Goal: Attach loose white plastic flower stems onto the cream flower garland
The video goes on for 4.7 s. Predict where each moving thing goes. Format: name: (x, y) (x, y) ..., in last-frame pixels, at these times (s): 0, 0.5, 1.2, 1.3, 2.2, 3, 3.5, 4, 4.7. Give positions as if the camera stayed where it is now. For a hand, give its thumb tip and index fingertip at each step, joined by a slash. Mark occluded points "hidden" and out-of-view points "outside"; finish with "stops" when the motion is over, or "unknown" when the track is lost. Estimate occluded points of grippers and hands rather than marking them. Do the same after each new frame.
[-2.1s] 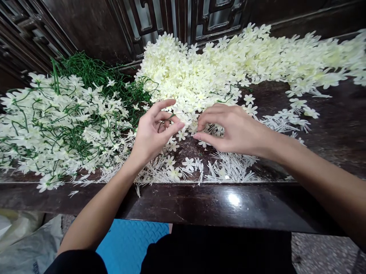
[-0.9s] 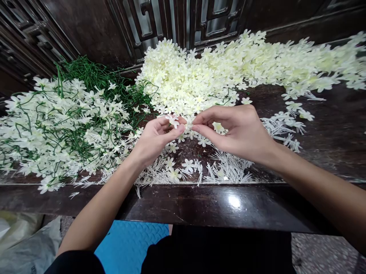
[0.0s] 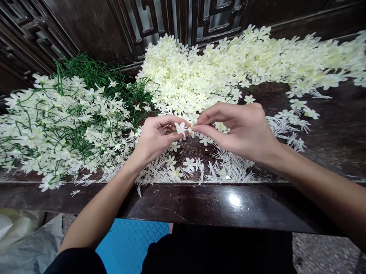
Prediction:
green stem with white blossoms: (181, 129) (181, 126) (185, 126) (186, 125) (187, 119) (189, 123) (189, 127) (189, 128) (189, 131)
white plastic stamen piece: (191, 129) (192, 127) (194, 126) (196, 123) (201, 115) (200, 119) (200, 123) (200, 125) (198, 128)
left hand: (189, 133)/(192, 128) (194, 131)/(189, 126) (176, 108)/(163, 93) (182, 116)/(156, 79) (182, 120)/(187, 119) (189, 124)/(190, 131) (195, 128)/(192, 135) (195, 130)/(193, 138) (195, 133)/(199, 139)
right hand: (195, 129)/(194, 130) (192, 132)/(192, 134) (190, 132)/(191, 134) (190, 130)/(192, 132) (196, 122)/(198, 123) (195, 127)/(197, 126) (195, 132)/(195, 132) (197, 131)/(194, 137) (195, 134)/(193, 138)

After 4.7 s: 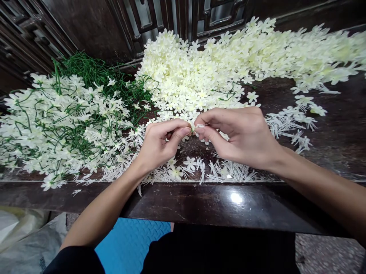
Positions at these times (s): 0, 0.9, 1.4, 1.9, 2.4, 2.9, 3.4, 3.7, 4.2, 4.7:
green stem with white blossoms: (189, 129) (190, 132) (162, 88) hidden hidden hidden hidden hidden hidden hidden
thin forked green stem: hidden hidden hidden hidden hidden (162, 93) (157, 102) (160, 108) (171, 112) (178, 121)
small cream blossom: hidden hidden hidden hidden hidden hidden hidden (196, 129) (195, 116) (190, 127)
white plastic stamen piece: (199, 126) (196, 129) (173, 86) hidden hidden hidden hidden hidden hidden hidden
left hand: (196, 131)/(199, 137) (183, 131)/(194, 137) (150, 100)/(151, 90) (112, 84)/(63, 38) (141, 123)/(148, 122) (153, 102)/(155, 101) (153, 99)/(155, 97) (159, 102)/(161, 98) (176, 115)/(177, 113) (191, 127)/(189, 121)
right hand: (195, 133)/(194, 136) (188, 139)/(196, 143) (202, 108)/(200, 103) (197, 114)/(196, 117) (195, 121)/(194, 123) (196, 120)/(194, 123) (194, 123)/(194, 124) (195, 133)/(189, 132) (196, 123)/(189, 119) (193, 131)/(193, 126)

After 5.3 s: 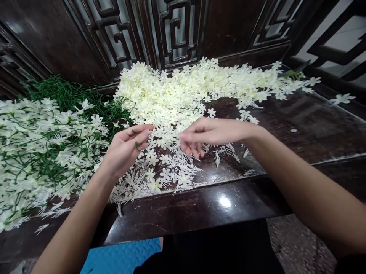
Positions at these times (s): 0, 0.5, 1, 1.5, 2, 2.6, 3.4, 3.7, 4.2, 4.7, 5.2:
thin forked green stem: (138, 139) (110, 129) (142, 137) (148, 140) (152, 140) (156, 143) (154, 144) (158, 137) (158, 141) (163, 142) (163, 144)
small cream blossom: (153, 132) (115, 115) (147, 130) (157, 138) (160, 138) (164, 142) (164, 140) (166, 135) (166, 138) (166, 139) (166, 141)
white plastic stamen piece: hidden hidden hidden (171, 159) (168, 142) (166, 141) (165, 140) (168, 134) (169, 138) stops
heap of white plastic stamens: (184, 164) (178, 170) stops
left hand: (152, 131)/(153, 128) (113, 109)/(115, 113) (142, 124)/(150, 125) (158, 139)/(157, 134) (160, 142)/(158, 136) (166, 145)/(167, 140) (167, 144)/(165, 144) (160, 141)/(165, 127) (165, 146)/(160, 144) (166, 147)/(166, 141) (164, 145)/(167, 146)
right hand: (180, 138)/(190, 153) (193, 118)/(212, 143) (181, 173)/(191, 169) (175, 165)/(179, 167) (169, 147)/(170, 146) (168, 145)/(167, 145) (162, 150)/(161, 144) (165, 138)/(165, 139) (168, 140)/(168, 143) (169, 141)/(167, 146) (170, 141)/(168, 146)

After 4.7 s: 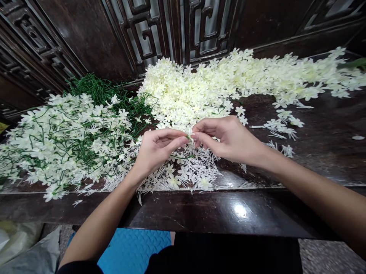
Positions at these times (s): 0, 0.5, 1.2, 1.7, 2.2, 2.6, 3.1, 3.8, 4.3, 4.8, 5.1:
thin forked green stem: (186, 138) (186, 140) (185, 142) (186, 136) (158, 124) (181, 138) stops
white plastic stamen piece: hidden hidden hidden hidden (191, 150) (194, 137) (192, 138) (190, 141) (192, 138) stops
left hand: (189, 143)/(190, 137) (187, 141)/(190, 143) (184, 141)/(188, 145) (182, 138)/(189, 139) (164, 121)/(157, 103) (183, 143)/(187, 138) (184, 143)/(185, 140) (179, 139)/(181, 140) (187, 140)/(188, 140) (187, 139)/(189, 135) (188, 141)/(191, 137)
right hand: (193, 138)/(190, 142) (194, 138)/(192, 143) (188, 144)/(190, 146) (185, 137)/(190, 144) (194, 153)/(192, 155) (196, 141)/(191, 138) (194, 141)/(191, 136) (196, 143)/(195, 142) (197, 139)/(197, 139) stops

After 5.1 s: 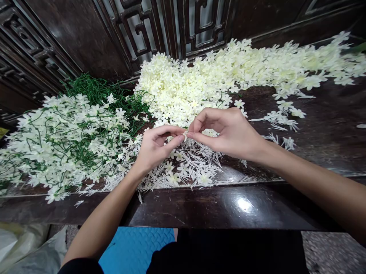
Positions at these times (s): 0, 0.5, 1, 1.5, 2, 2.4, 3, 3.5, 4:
white plastic stamen piece: (186, 134) (188, 133) (189, 133) (190, 134) (193, 129) (192, 130) (191, 128) (189, 134) (193, 125)
left hand: (186, 138)/(189, 133) (187, 140)/(189, 134) (185, 138)/(185, 131) (187, 141)/(187, 129) (165, 122)/(172, 116) (182, 132)/(181, 121) (183, 135)/(182, 133) (185, 137)/(184, 131) (180, 132)/(182, 134)
right hand: (191, 136)/(195, 136) (189, 137)/(199, 135) (186, 147)/(182, 132) (186, 145)/(188, 140) (189, 139)/(189, 137) (189, 137)/(188, 135) (186, 138)/(186, 135) (185, 140)/(183, 140) (188, 134)/(192, 134)

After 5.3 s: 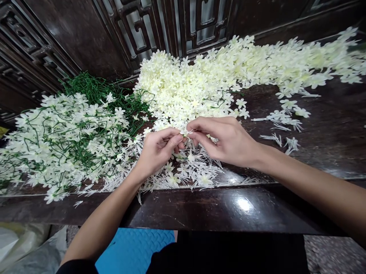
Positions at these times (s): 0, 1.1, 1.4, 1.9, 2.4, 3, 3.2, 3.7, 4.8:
thin forked green stem: (184, 137) (182, 134) (182, 134) (184, 135) (184, 137) (184, 140) (183, 138) (167, 126) (104, 99)
left hand: (186, 138)/(190, 143) (178, 135)/(184, 135) (180, 135)/(184, 135) (184, 138)/(186, 141) (181, 139)/(186, 144) (175, 140)/(186, 144) (175, 141)/(185, 145) (170, 128)/(179, 125) (110, 102)/(113, 98)
right hand: (192, 135)/(187, 141) (186, 144)/(181, 128) (189, 136)/(185, 137) (191, 135)/(184, 141) (190, 139)/(184, 145) (182, 147)/(191, 151) (186, 144)/(188, 148) (192, 122)/(194, 123) (203, 118)/(200, 113)

